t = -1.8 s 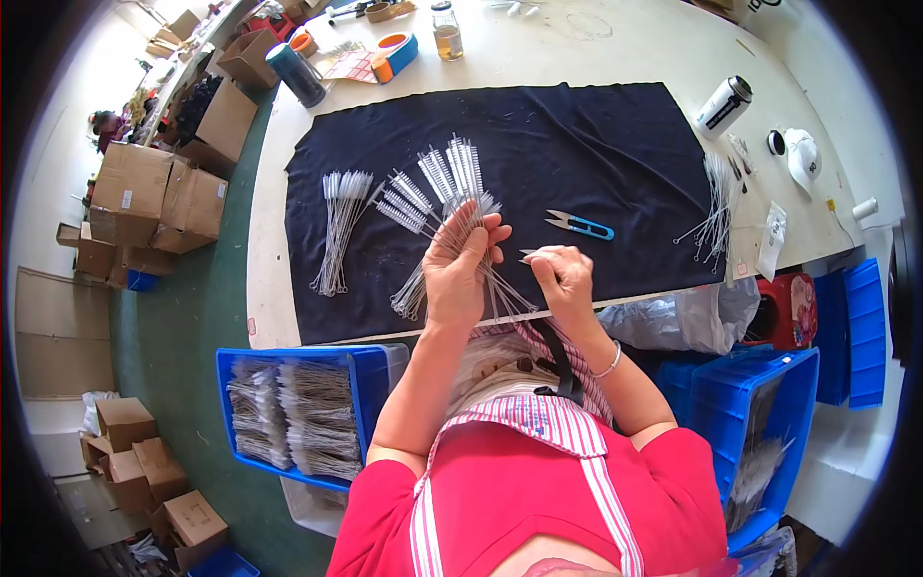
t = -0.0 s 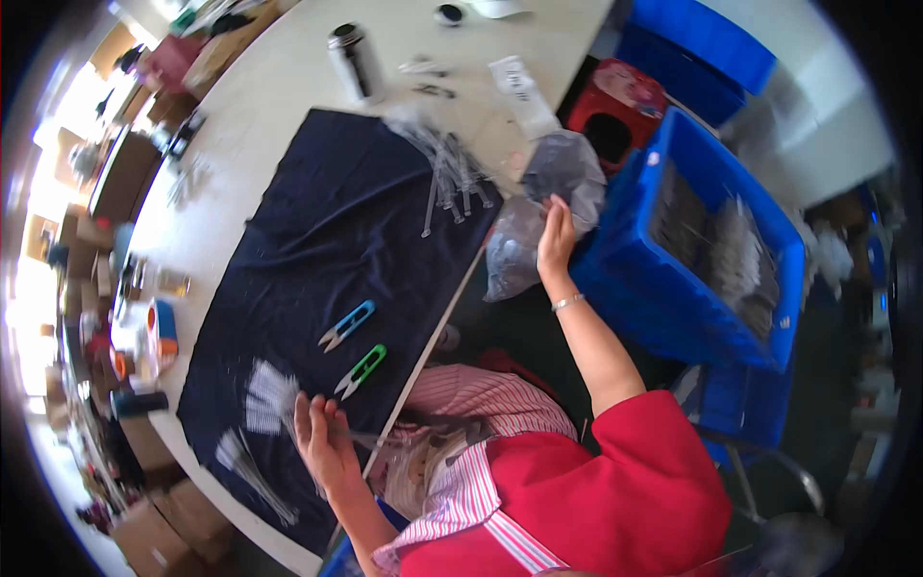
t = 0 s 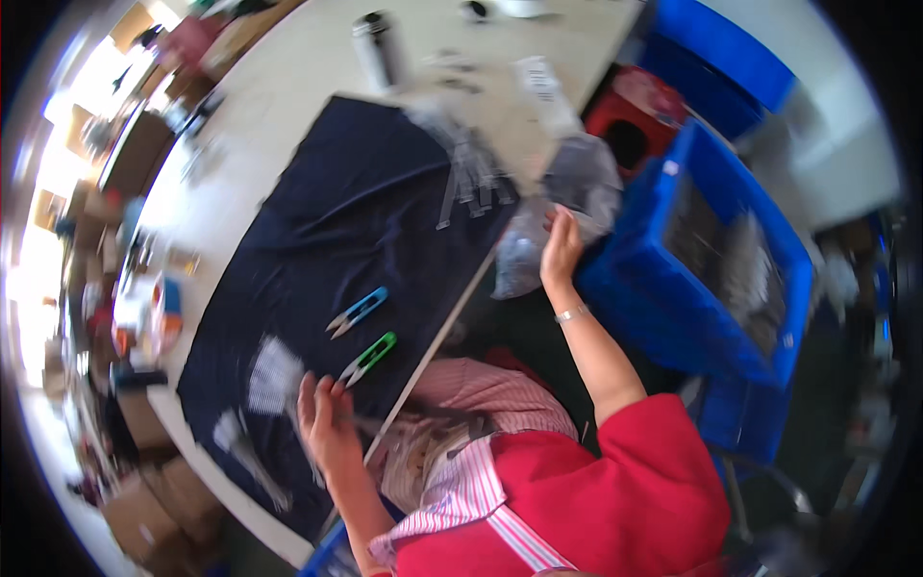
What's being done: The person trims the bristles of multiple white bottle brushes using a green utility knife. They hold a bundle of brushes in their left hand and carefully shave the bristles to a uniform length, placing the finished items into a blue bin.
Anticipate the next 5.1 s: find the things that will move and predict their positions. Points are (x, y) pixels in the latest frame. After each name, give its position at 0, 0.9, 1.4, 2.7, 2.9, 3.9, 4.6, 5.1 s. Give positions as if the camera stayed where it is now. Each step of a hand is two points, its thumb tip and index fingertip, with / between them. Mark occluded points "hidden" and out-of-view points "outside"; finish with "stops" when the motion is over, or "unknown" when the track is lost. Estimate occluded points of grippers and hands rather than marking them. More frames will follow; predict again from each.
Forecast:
blue thread snips: (358, 312) (358, 312) (362, 299) (297, 345) (283, 370) (276, 386) (272, 436) (271, 453)
bundle of white wire brushes: (314, 401) (299, 415) (305, 414) (274, 411) (279, 417) (260, 467) (258, 493) (267, 504)
single white wire brush: hidden hidden hidden hidden hidden (292, 414) (271, 446) (277, 452)
left hand: (322, 388)/(312, 371) (294, 405)/(284, 395) (302, 408)/(288, 395) (281, 402)/(273, 398) (283, 410)/(275, 403) (246, 449)/(248, 435) (240, 469)/(245, 470) (249, 484)/(256, 488)
right hand: (562, 215)/(556, 207) (347, 372)/(351, 365) (377, 301)/(362, 284) (285, 367)/(287, 368) (279, 396)/(282, 398) (283, 406)/(290, 401) (278, 445)/(271, 418) (277, 459)/(272, 441)

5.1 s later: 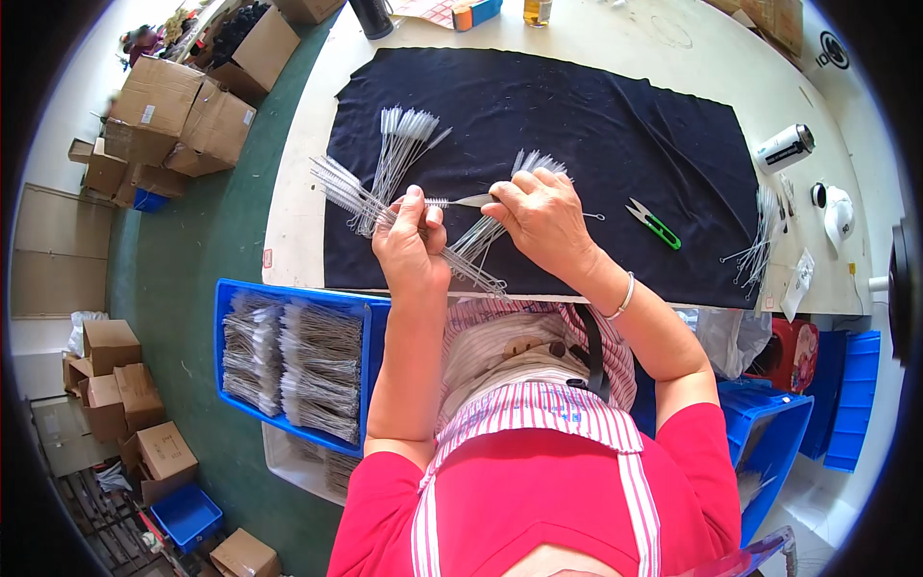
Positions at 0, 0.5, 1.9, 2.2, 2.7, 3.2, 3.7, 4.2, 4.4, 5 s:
blue thread snips: (487, 199) (483, 202) (412, 169) (431, 138) (395, 153) (410, 162) (439, 127) (401, 186) (413, 188) (557, 172)
bundle of white wire brushes: (398, 222) (390, 215) (370, 203) (354, 211) (362, 204) (387, 214) (356, 223) (311, 215) (314, 220) (411, 186)
single white wire brush: hidden hidden hidden hidden hidden hidden hidden (392, 198) (396, 201) (521, 172)
left hand: (413, 187)/(414, 198) (415, 187)/(417, 185) (374, 191)/(369, 197) (358, 198)/(355, 199) (367, 195)/(370, 204) (369, 199)/(397, 207) (350, 204)/(361, 214) (320, 184)/(328, 174) (323, 187)/(328, 175) (400, 161)/(422, 151)
right hand: (487, 210)/(500, 194) (488, 203)/(489, 209) (383, 182)/(385, 188) (401, 148)/(401, 154) (376, 166)/(374, 175) (391, 182)/(391, 189) (422, 142)/(422, 153) (403, 191)/(411, 185) (405, 198)/(415, 199) (521, 183)/(522, 188)

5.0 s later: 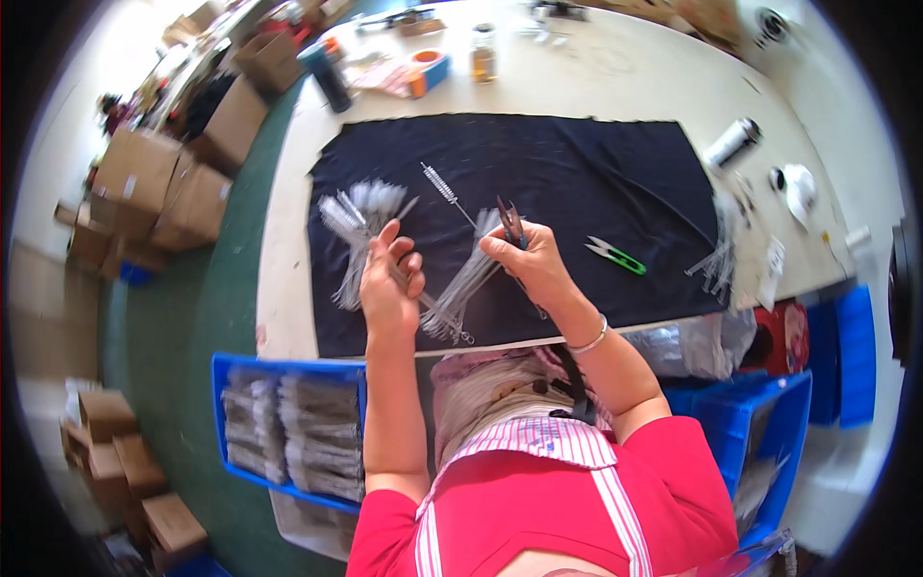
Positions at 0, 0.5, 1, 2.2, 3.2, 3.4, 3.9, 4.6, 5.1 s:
blue thread snips: (513, 229) (719, 315) (748, 323) (508, 224) (498, 251) (520, 251) (529, 257) (535, 264) (534, 265)
bundle of white wire brushes: (387, 260) (522, 266) (528, 242) (439, 274) (436, 276) (421, 273) (428, 283) (425, 272) (414, 264)
single white wire brush: (482, 235) (691, 320) hidden hidden hidden hidden hidden hidden hidden
left hand: (375, 238)/(393, 226) (534, 250)/(542, 237) (547, 251)/(555, 225) (444, 283)/(470, 259) (442, 278)/(459, 265) (429, 278)/(446, 263) (428, 292)/(460, 281) (424, 278)/(454, 269) (410, 268)/(440, 261)
right hand: (483, 245)/(485, 249) (706, 300)/(700, 305) (746, 306)/(741, 309) (477, 234)/(467, 237) (466, 259)/(465, 258) (491, 255)/(488, 261) (507, 261)/(501, 270) (514, 267)/(507, 275) (513, 268)/(507, 277)

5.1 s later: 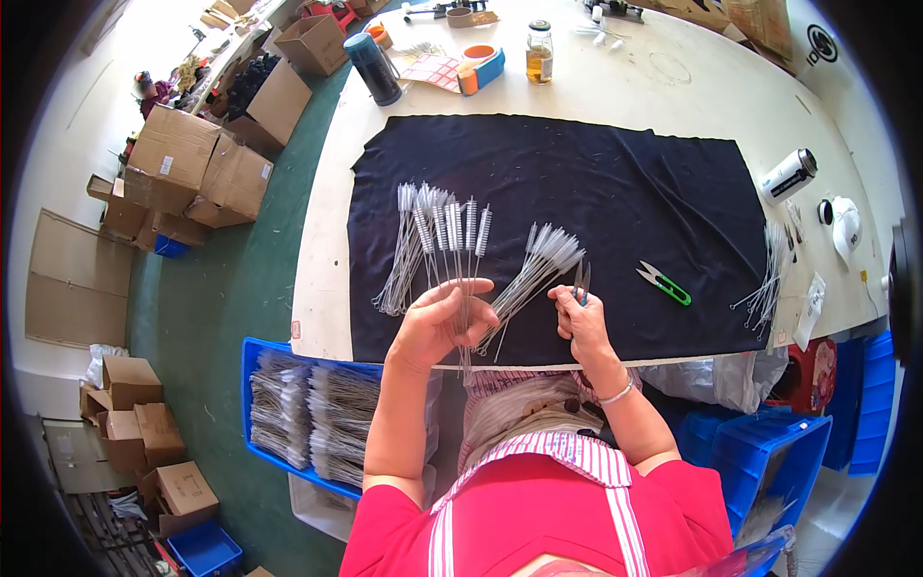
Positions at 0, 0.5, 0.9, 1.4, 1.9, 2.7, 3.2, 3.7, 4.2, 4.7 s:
blue thread snips: (581, 287) (575, 291) (580, 292) (592, 291) (582, 249) (542, 265) (542, 278) (586, 259) (582, 236) (542, 274)
bundle of white wire brushes: (460, 281) (414, 247) stops
bundle of white wire brushes: (526, 283) (526, 283) (539, 282) (549, 283) (556, 285) (482, 301) (490, 321) (472, 314) (454, 321) (430, 302)
pair of white wire brushes: hidden hidden hidden hidden hidden hidden (516, 296) (571, 294) (573, 340) (573, 340)
single white wire brush: hidden hidden hidden hidden hidden hidden hidden (493, 273) (554, 235) (531, 287)
left hand: (456, 286)/(487, 281) (423, 251)/(402, 238) (524, 302)/(502, 272) (534, 291)/(531, 285) (539, 273)/(549, 269) (506, 288)/(512, 283) (515, 301)/(518, 296) (490, 295)/(501, 288) (472, 300)/(475, 297) (464, 251)/(465, 244)
right hand: (560, 288)/(553, 296) (556, 290)/(548, 300) (562, 290)/(552, 299) (569, 287)/(561, 293) (550, 253)/(542, 255) (511, 273)/(509, 276) (516, 285)/(516, 282) (568, 268)/(572, 259) (549, 235)/(543, 236) (536, 280)/(541, 263)

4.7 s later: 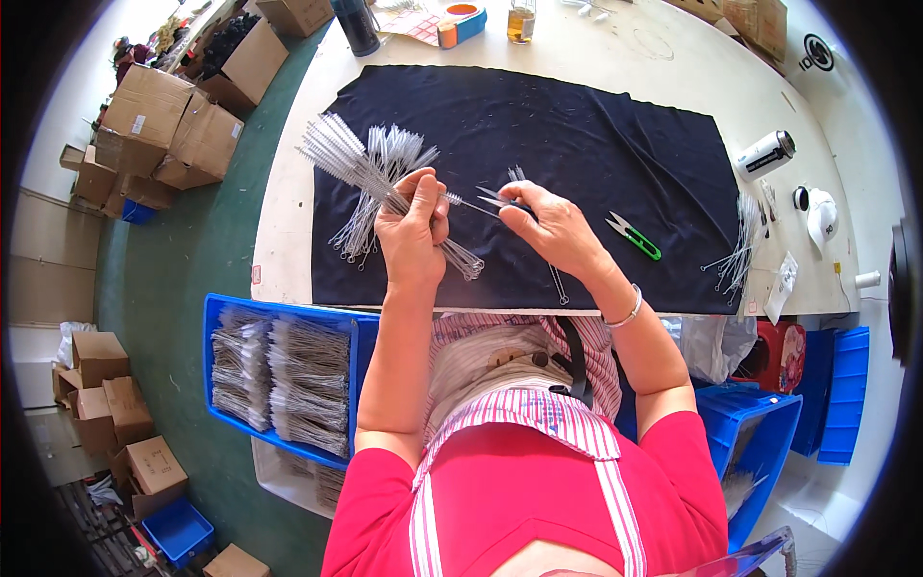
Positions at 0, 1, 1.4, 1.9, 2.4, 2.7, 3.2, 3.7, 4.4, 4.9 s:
blue thread snips: (509, 205) (496, 215) (517, 220) (518, 205) (520, 199) (521, 207) (522, 203) (542, 170) (533, 191) (527, 190)
bundle of white wire brushes: (392, 198) (387, 209) (398, 204) (448, 213) (461, 219) (461, 220) (450, 227) (419, 256) (425, 270) (422, 272)
single white wire brush: (498, 216) (504, 217) (508, 225) (469, 199) hidden hidden hidden hidden hidden hidden
pair of white wire brushes: hidden hidden hidden hidden hidden hidden (498, 195) (468, 230) stops
left hand: (430, 176)/(432, 170) (438, 201)/(429, 173) (446, 197)/(435, 169) (473, 212)/(483, 205) (483, 215)/(497, 215) (483, 218)/(495, 219) (474, 225)/(477, 224) (438, 262)/(438, 255) (412, 284)/(416, 264) (412, 284)/(416, 264)
right hand: (503, 208)/(508, 196) (504, 219)/(500, 218) (507, 228)/(512, 225) (494, 207)/(493, 202) (493, 200)/(486, 208) (495, 205)/(490, 211) (517, 200)/(509, 196) (557, 180)/(560, 155) (545, 200)/(557, 183) (541, 197)/(554, 181)

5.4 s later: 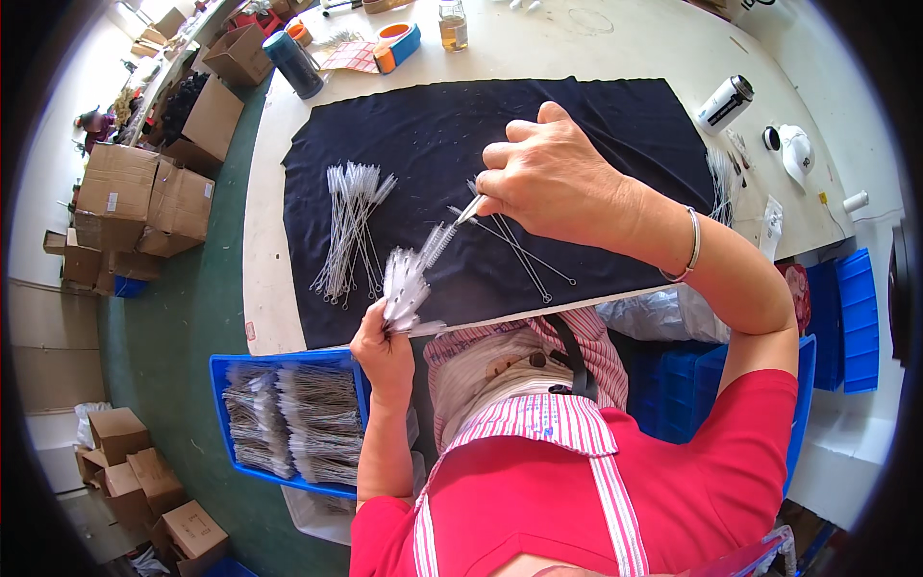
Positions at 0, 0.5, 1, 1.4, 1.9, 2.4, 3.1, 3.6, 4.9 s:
blue thread snips: (475, 206) (489, 195) (556, 177) (495, 212) (471, 229) (525, 215) (509, 200) (479, 232) (476, 241)
bundle of white wire brushes: (399, 303) (387, 282) (394, 272) (405, 263) (422, 256) (419, 264) (415, 279) (374, 241) (371, 252)
pair of white wire brushes: (424, 261) (402, 268) (505, 221) (499, 242) stops
single white wire brush: hidden hidden hidden hidden hidden hidden (479, 207) (467, 241) (480, 242)
left hand: (394, 316)/(392, 296) (420, 286)/(417, 279) (412, 262)/(421, 254) (421, 258)/(428, 253) (442, 256)/(443, 256) (440, 255)/(441, 260) (432, 269)/(436, 274) (401, 216)/(404, 213) (404, 232)/(411, 227)
right hand: (488, 209)/(503, 192) (462, 223)/(470, 199) (520, 177)/(519, 196) (469, 224)/(471, 215) (449, 239)/(441, 245) (494, 210)/(488, 214) (474, 209)/(471, 218) (467, 243)/(474, 236) (477, 242)/(480, 252)

